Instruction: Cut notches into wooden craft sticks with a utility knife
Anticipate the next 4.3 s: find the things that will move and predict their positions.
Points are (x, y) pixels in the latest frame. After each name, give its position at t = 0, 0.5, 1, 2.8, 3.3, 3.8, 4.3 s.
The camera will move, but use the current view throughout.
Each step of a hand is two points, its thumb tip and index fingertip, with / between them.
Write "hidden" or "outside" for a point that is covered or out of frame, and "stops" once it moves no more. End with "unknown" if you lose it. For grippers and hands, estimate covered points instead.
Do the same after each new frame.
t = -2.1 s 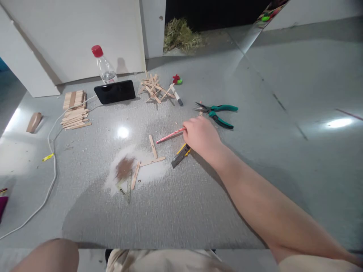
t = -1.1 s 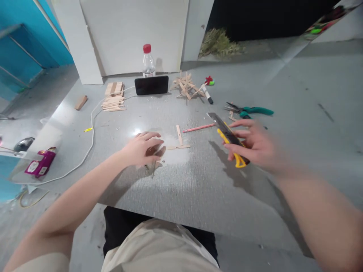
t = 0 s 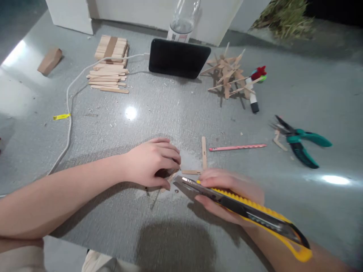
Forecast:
yellow and black utility knife: (244, 209) (238, 220) (233, 217) (230, 222) (226, 219) (225, 224) (229, 226)
left hand: (172, 190)/(178, 174) (173, 195)/(184, 171) (171, 193)/(187, 169) (173, 191)/(187, 172) stops
right hand: (200, 194)/(202, 189) (193, 195)/(193, 188) (190, 193)/(183, 184) (191, 191)/(187, 192) (190, 189)/(185, 189) (187, 186)/(200, 210) (191, 195)/(191, 207)

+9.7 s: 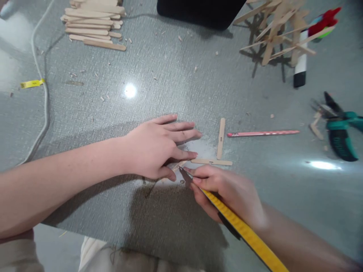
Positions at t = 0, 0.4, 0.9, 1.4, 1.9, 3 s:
yellow and black utility knife: (238, 225) (245, 221) (269, 227) (283, 226) (281, 225) (241, 217)
left hand: (174, 178)/(195, 158) (175, 178)/(195, 158) (176, 178)/(193, 158) (180, 180)/(176, 169) (179, 180)/(176, 168) (176, 180)/(182, 160)
right hand: (195, 185)/(195, 195) (200, 182)/(199, 190) (211, 185)/(212, 186) (214, 186)/(216, 187) (213, 187)/(214, 188) (193, 179)/(193, 185)

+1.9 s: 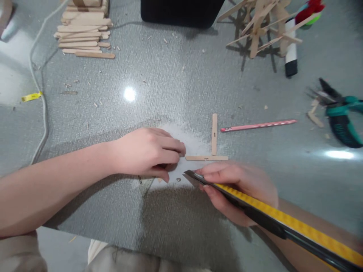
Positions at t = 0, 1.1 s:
yellow and black utility knife: (272, 218) (232, 211)
left hand: (174, 179)/(172, 167) (173, 179)/(177, 159)
right hand: (207, 184)/(207, 184) (187, 177)/(186, 182)

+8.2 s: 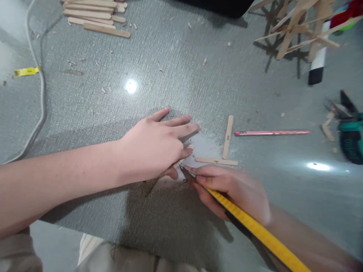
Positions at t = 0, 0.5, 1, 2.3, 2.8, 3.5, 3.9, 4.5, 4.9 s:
yellow and black utility knife: hidden hidden (263, 224) (306, 222) (317, 218) outside outside outside outside
wooden craft stick: (178, 164) (177, 164) (178, 163) (177, 167) (186, 153) hidden hidden (192, 154) (192, 144)
wooden craft stick: (228, 137) (228, 137) (228, 137) (228, 137) (230, 120) hidden hidden (230, 119) (230, 119)
wooden craft stick: (216, 161) (216, 161) (216, 161) (213, 159) (212, 139) (227, 125) stops
left hand: (172, 173)/(185, 155) (173, 171)/(186, 154) (173, 175)/(187, 155) (178, 152)/(174, 153) (178, 143)/(176, 143) (215, 156)/(229, 135) (214, 157)/(223, 134) (181, 139)/(180, 137) (182, 128)/(179, 132)

